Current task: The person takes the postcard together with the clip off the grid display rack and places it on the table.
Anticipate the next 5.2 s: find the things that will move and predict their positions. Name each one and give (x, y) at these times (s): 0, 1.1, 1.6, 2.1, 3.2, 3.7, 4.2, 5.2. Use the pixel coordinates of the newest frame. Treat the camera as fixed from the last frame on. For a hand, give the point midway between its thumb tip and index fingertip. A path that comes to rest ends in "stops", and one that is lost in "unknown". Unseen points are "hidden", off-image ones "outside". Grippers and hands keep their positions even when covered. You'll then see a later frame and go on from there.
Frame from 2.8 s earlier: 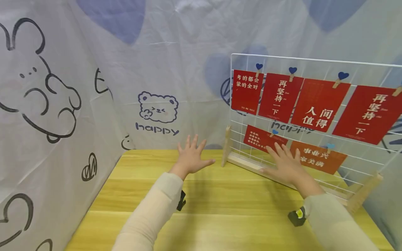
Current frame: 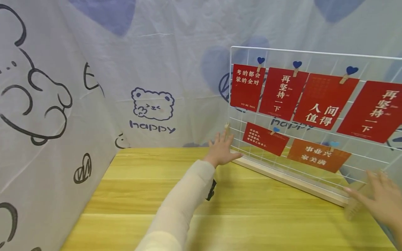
right hand: (348, 175) (366, 176) (364, 175) (357, 173) (366, 174) (369, 172) unknown

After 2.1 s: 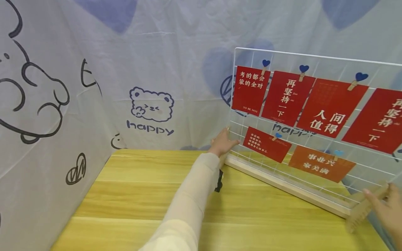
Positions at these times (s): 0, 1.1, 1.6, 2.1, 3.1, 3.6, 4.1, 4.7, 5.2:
right hand: (361, 183) (369, 184) (373, 182) unknown

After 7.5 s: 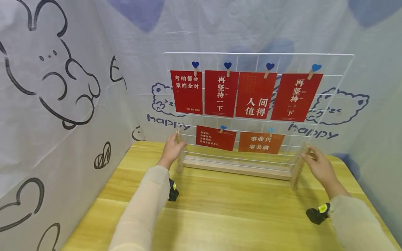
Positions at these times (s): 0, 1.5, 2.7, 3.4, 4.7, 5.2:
left hand: (182, 136) (209, 134) (235, 130) (247, 125) (260, 120) (263, 120)
right hand: (299, 147) (303, 133) (310, 113) (314, 101) (320, 75) (317, 67)

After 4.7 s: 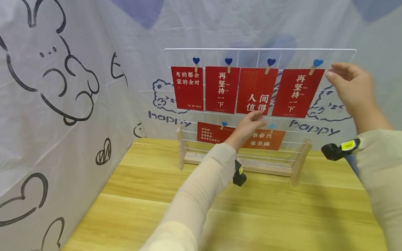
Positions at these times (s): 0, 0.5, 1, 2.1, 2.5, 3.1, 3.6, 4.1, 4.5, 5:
red postcard with vertical white text: (296, 93) (296, 93) (296, 93) (297, 94) (297, 95) (297, 96) (298, 97) (296, 96) (293, 98) (286, 109)
wooden clip with light blue heart: (316, 66) (316, 66) (316, 66) (314, 68) (314, 69) (315, 69) (317, 69) (318, 67) (322, 65) (315, 78)
left hand: (260, 117) (264, 117) (267, 116) (271, 117) (273, 113) (272, 112) (271, 113) (270, 113) (267, 115) (261, 122)
right hand: (322, 71) (319, 63) (314, 60) (311, 63) (311, 64) (313, 66) (315, 66) (318, 63) (322, 62) (314, 74)

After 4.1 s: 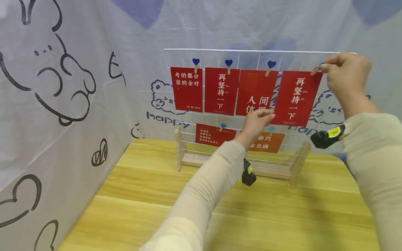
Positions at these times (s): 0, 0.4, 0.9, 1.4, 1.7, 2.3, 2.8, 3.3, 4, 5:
red postcard with vertical white text: (296, 98) (293, 100) (286, 111) (277, 119) (274, 125) (259, 134) (246, 140) (232, 148) (213, 160) (191, 172)
wooden clip with light blue heart: (318, 69) (322, 68) (315, 80) (311, 95) (308, 103) (302, 123) (302, 137) (300, 152) (299, 167) (306, 187)
left hand: (270, 114) (267, 116) (261, 124) (253, 132) (251, 138) (237, 146) (226, 152) (215, 160) (199, 172) (180, 184)
right hand: (318, 65) (322, 65) (315, 77) (305, 94) (303, 101) (298, 119) (296, 134) (296, 149) (298, 164) (301, 182)

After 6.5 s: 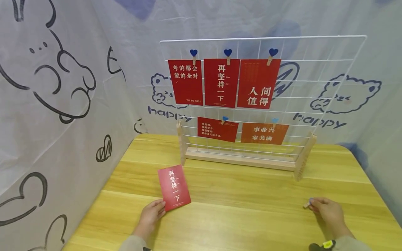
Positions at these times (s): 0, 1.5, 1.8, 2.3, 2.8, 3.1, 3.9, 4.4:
left hand: (166, 198) (166, 197) (165, 196) (163, 196) (165, 191) (169, 184) (183, 169) (189, 158)
right hand: (303, 196) (302, 200) (304, 200) (309, 201) (312, 192) (308, 182) (298, 163) (293, 147)

